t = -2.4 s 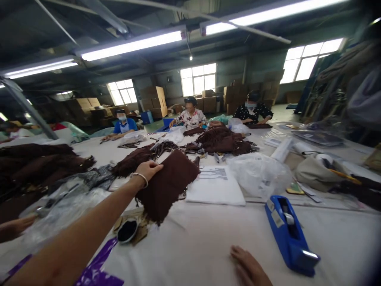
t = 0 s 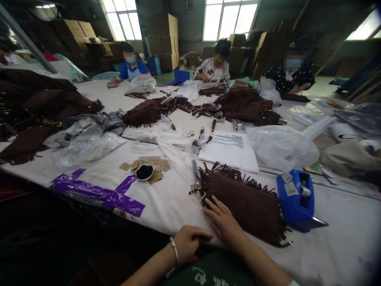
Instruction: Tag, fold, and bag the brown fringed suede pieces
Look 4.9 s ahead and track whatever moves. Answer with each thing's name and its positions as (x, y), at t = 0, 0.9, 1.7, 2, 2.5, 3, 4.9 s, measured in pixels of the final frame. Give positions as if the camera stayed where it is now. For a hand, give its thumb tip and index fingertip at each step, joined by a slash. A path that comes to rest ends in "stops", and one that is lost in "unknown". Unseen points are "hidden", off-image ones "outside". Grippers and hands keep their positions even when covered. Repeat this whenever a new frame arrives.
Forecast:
brown paper hang tag: hidden (198, 197) (213, 183) (212, 184) hidden hidden hidden
left hand: (199, 240)/(212, 233) (191, 201)/(194, 196) (200, 179)/(194, 183) (200, 179)/(192, 178) (199, 176)/(195, 182) (205, 175)/(197, 174) (221, 220)/(217, 226)
right hand: (213, 221)/(203, 211) (203, 205)/(204, 207) (227, 198)/(236, 185) (215, 196)/(215, 179) (217, 196)/(222, 180) (208, 182)/(213, 185) (221, 221)/(214, 207)

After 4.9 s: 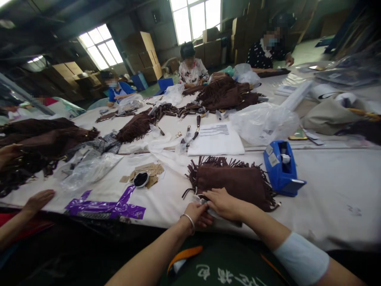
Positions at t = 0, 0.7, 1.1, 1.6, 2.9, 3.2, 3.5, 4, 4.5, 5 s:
brown fringed suede pouch: (232, 185) (229, 185) (224, 190) (228, 186) (226, 186) (219, 186) (220, 186) (218, 176) (217, 181) (217, 180)
brown paper hang tag: hidden (226, 191) (223, 198) (214, 207) (206, 203) (207, 207) (214, 209) stops
left hand: (210, 204)/(209, 211) (197, 184)/(200, 187) (185, 180)/(189, 178) (206, 189)/(202, 175) (236, 204)/(252, 197) (249, 217)/(255, 215) (206, 187)/(208, 191) (188, 170)/(192, 179) (199, 159)/(206, 168) (206, 175)/(213, 169)
right hand: (208, 204)/(202, 194) (209, 198)/(201, 191) (207, 207)/(197, 199) (213, 198)/(208, 187) (280, 176)/(253, 170) (234, 189)/(234, 174) (234, 202)/(227, 187) unknown

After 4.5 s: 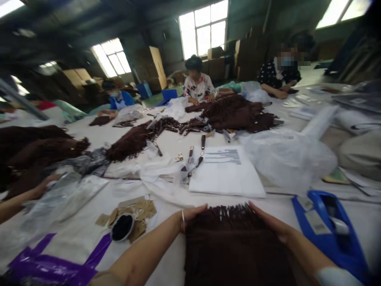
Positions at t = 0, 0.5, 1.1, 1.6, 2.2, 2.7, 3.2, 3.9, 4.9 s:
brown fringed suede pouch: (235, 250) (241, 272) (246, 285) (242, 277) (237, 276) stops
large printed clear plastic bag: (226, 170) (226, 170) (226, 170) (226, 170) (226, 170) (226, 170) (228, 171) (225, 173) (229, 190)
left hand: (208, 207)/(216, 221) (224, 266)/(234, 245) (216, 258)/(221, 236) (188, 221)/(192, 208) (141, 224)/(143, 214) (126, 226)/(127, 226) (209, 186)/(209, 183) (220, 182)/(217, 182) (209, 211)/(210, 207)

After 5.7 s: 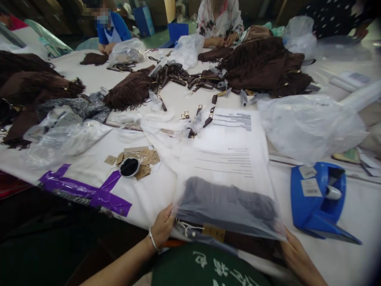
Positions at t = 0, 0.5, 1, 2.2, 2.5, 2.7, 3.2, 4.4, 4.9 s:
brown fringed suede pouch: (227, 211) (230, 236) (230, 243) (229, 204) (229, 197) (232, 196) (234, 192) (243, 199) (222, 169)
brown paper hang tag: (214, 233) (215, 244) (215, 247) hidden hidden (221, 192) stops
large printed clear plastic bag: (226, 179) (230, 224) (231, 235) (231, 209) (230, 213) (234, 219) (226, 200) (231, 207) (228, 204)
left hand: (179, 207)/(185, 203) (176, 233)/(181, 231) (178, 250)/(182, 248) unknown
right hand: (273, 231)/(265, 220) (281, 277)/(262, 263) outside/(280, 278) (286, 274)/(268, 259) outside/(259, 267) (229, 266)/(219, 253) (201, 199)/(197, 190) (296, 277)/(289, 252) (295, 276)/(289, 254)

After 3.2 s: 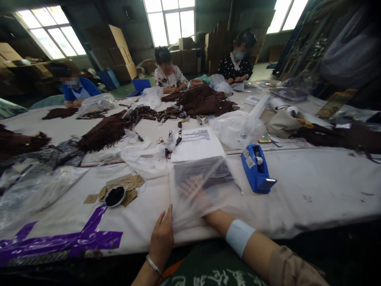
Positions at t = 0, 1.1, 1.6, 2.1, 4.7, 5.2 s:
left hand: (165, 226)/(171, 208) (254, 219)/(253, 209) unknown
right hand: (185, 196)/(181, 191) (249, 212)/(241, 199) (252, 215)/(245, 202) (248, 220)/(242, 204) (246, 124)/(248, 126) (250, 125)/(251, 127)

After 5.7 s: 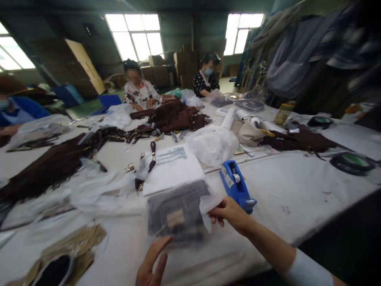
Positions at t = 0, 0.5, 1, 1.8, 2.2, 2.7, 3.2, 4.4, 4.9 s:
large printed clear plastic bag: (179, 226) (179, 226) (179, 226) (179, 226) (179, 226) (179, 226) (179, 226) (181, 235) (185, 237)
small clear plastic sleeve: (207, 210) (200, 258) (196, 254) (200, 273) (180, 249) (182, 230) (184, 214) hidden hidden
small clear plastic sleeve: hidden hidden (217, 242) (207, 262) (209, 245) hidden hidden hidden hidden
right hand: (208, 211)/(206, 212) (210, 252)/(203, 242) (216, 240)/(217, 243) (206, 263)/(209, 271) (216, 231)/(212, 227) (211, 146)/(213, 147) (217, 167)/(212, 161) unknown

